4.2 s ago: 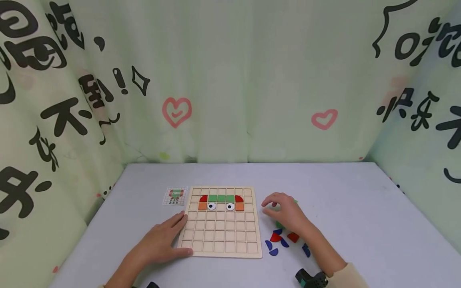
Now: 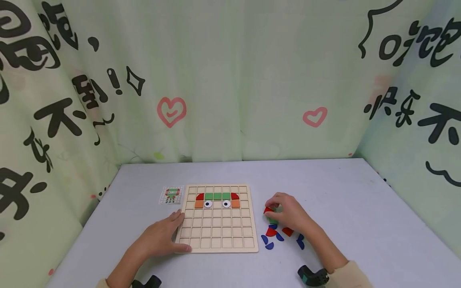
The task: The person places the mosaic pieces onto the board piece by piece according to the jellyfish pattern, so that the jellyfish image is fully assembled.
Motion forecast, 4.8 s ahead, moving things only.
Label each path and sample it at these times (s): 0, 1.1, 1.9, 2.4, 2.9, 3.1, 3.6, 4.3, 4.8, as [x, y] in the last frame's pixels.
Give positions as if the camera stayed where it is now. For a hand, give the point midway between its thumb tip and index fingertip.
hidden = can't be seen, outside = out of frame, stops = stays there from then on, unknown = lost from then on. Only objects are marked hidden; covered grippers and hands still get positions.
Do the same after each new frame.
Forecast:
red quarter-circle tile: [267, 210] [241, 214] [235, 213] stops
right hand: [270, 209] [243, 213] [241, 210] [252, 207] [271, 207] [276, 207] [278, 208] [277, 207] [273, 207]

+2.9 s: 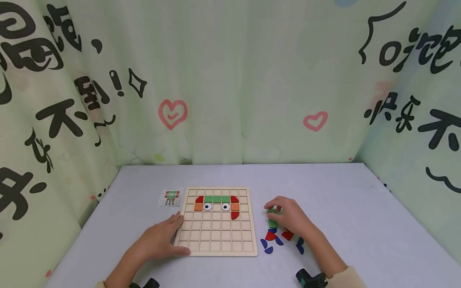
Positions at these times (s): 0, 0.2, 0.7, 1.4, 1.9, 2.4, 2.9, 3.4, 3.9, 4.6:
green square tile: [272, 212] [272, 212] [272, 212] [271, 212] [267, 212] [254, 213] [242, 215] [238, 214] [230, 215] [225, 215]
right hand: [270, 210] [276, 210] [277, 211] [276, 211] [273, 211] [260, 212] [249, 213] [245, 213] [237, 214] [233, 215]

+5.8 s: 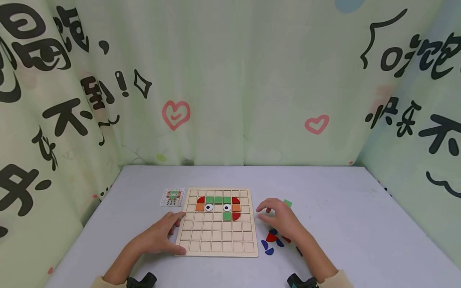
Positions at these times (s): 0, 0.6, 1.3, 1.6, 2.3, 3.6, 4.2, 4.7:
green square tile: [274, 225] [274, 225] [274, 225] [273, 223] [255, 216] [226, 216] [218, 216] [218, 216]
right hand: [262, 213] [276, 217] [279, 223] [278, 221] [262, 216] [233, 216] [225, 215] [228, 216]

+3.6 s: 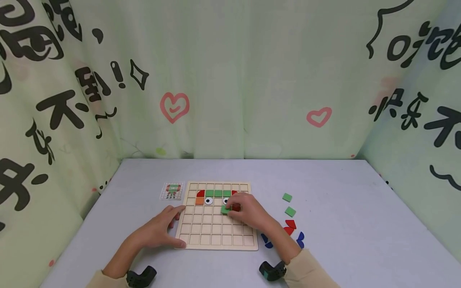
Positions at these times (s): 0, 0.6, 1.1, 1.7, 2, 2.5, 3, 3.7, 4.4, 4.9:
green square tile: [290, 211] [290, 211] [290, 211] [290, 211] [290, 211] [290, 211] [290, 211] [290, 211] [279, 208] [262, 208]
right hand: [233, 210] [225, 210] [228, 210] [249, 207] [262, 206] [278, 205] [293, 207] [296, 211] [286, 207] [269, 207]

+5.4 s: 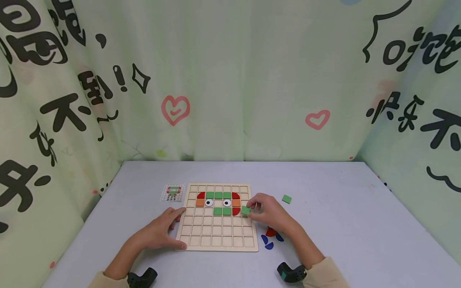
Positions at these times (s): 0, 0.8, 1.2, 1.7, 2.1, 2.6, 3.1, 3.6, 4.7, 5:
green square tile: [246, 210] [233, 209] [229, 209] [218, 211] [210, 211] stops
red quarter-circle tile: [270, 232] [270, 232] [270, 232] [270, 232] [270, 232] [270, 232] [270, 232] [270, 232] [268, 229] [264, 220]
right hand: [253, 210] [237, 210] [236, 210] [225, 210] [217, 210] [217, 212] [232, 209] [257, 207] [272, 227] [269, 219]

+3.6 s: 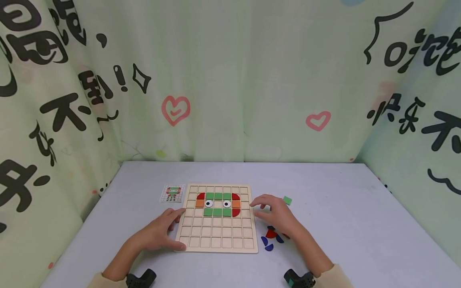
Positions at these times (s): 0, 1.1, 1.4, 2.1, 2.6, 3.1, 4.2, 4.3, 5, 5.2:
red quarter-circle tile: [270, 234] [268, 230] [264, 221] [263, 221] [254, 218] [237, 221] stops
blue half-circle tile: [271, 228] [274, 226] [272, 220] [271, 219] [271, 219] hidden hidden hidden hidden hidden
right hand: [257, 208] [272, 229] [269, 221] [270, 219] [261, 216] [245, 215] [242, 219] stops

